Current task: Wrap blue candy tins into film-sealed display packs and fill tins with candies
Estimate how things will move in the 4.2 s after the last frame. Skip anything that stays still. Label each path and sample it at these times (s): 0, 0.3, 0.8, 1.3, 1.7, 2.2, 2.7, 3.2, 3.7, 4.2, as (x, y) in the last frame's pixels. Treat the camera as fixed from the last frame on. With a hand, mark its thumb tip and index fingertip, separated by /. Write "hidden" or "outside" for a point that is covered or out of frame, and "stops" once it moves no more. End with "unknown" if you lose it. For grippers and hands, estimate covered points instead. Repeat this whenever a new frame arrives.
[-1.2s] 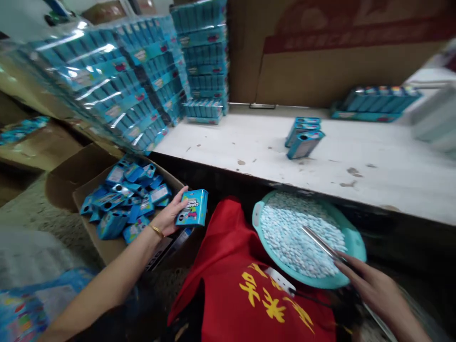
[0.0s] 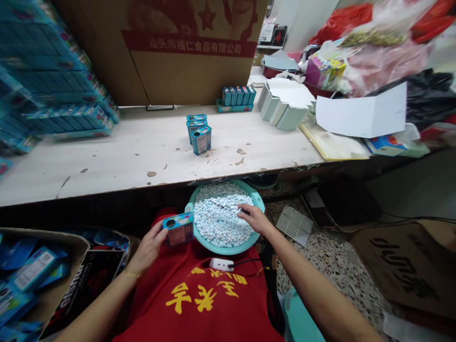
blue candy tin: (179, 229) (207, 213) (212, 214) (209, 206) (216, 208) (209, 204) (209, 204) (219, 208) (205, 203) (210, 206)
narrow metal scoop: (235, 208) (233, 205) (227, 210) (233, 212) (237, 213) (230, 202) (232, 202) (235, 216) (235, 202) (225, 203)
left hand: (168, 228)/(173, 219) (203, 210)/(204, 201) (215, 219)/(215, 206) (208, 211)/(206, 200) (211, 208)/(209, 198) (210, 210)/(210, 199) (208, 210)/(207, 199) (214, 206)/(212, 197) (202, 209)/(201, 199) (210, 212)/(210, 200)

